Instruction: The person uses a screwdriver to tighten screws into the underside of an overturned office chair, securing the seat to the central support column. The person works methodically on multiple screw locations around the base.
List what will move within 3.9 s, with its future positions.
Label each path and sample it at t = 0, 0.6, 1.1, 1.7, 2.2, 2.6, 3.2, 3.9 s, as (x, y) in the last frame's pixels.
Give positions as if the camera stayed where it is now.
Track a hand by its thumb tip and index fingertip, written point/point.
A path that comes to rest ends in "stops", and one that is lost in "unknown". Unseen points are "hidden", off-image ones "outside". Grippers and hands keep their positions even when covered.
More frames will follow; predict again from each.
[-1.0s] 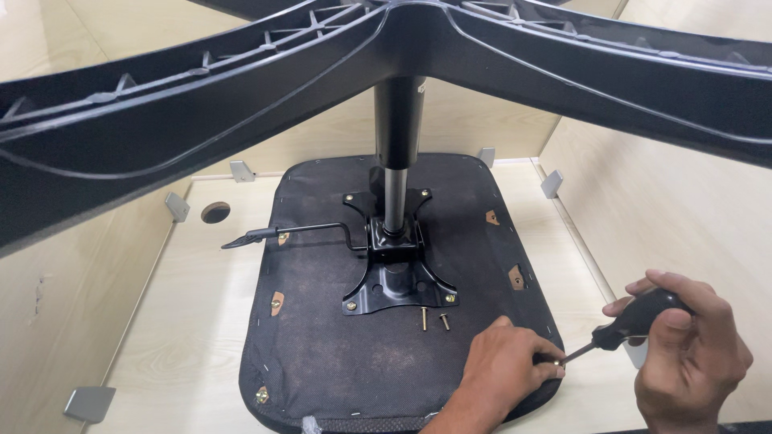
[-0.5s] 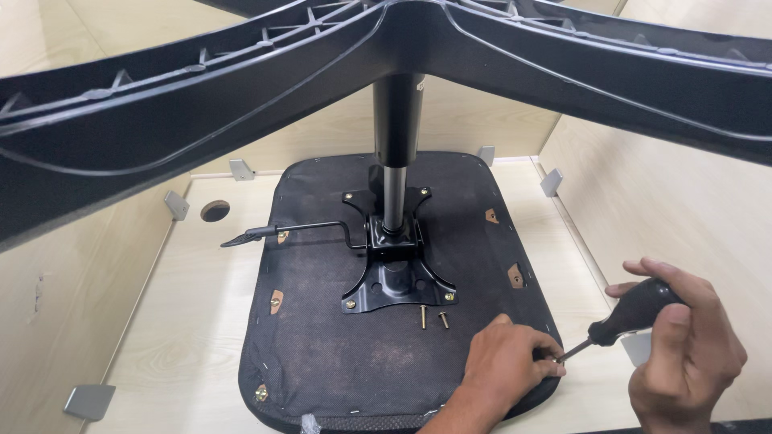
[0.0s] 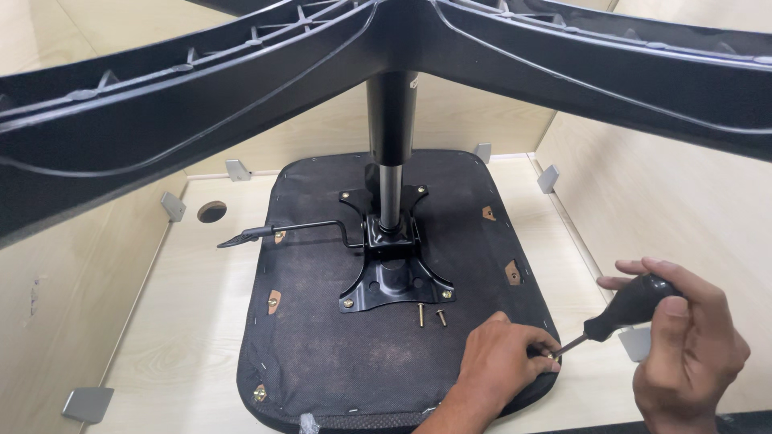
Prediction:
black-handled screwdriver: (613, 317) (607, 317) (611, 326) (601, 314) (596, 313) (593, 313) (597, 313) (607, 319)
left hand: (561, 370)/(555, 351) (558, 372)/(554, 354) (558, 373)/(555, 357) (553, 371)/(553, 350) (406, 278)/(404, 267) (356, 289)/(338, 263) (396, 306)/(372, 263) (392, 303)/(370, 265)
right hand: (660, 293)/(654, 270) (625, 288)/(646, 273) (617, 289)/(638, 272) (642, 283)/(623, 260) (616, 265)/(619, 250) (620, 261)/(608, 246) (603, 273)/(622, 255) (639, 280)/(643, 267)

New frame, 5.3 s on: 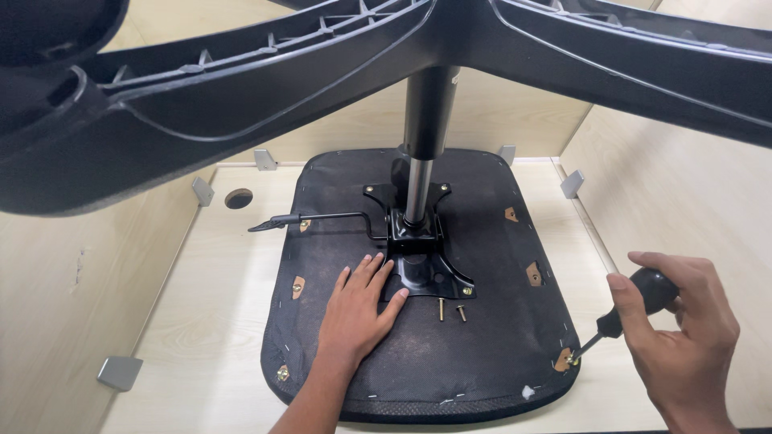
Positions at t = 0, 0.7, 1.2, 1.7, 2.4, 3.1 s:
right hand: (616, 281)/(640, 255) (669, 279)/(663, 253) (620, 289)/(621, 262) (627, 277)/(633, 254) (628, 285)/(639, 269) (643, 284)/(645, 264)

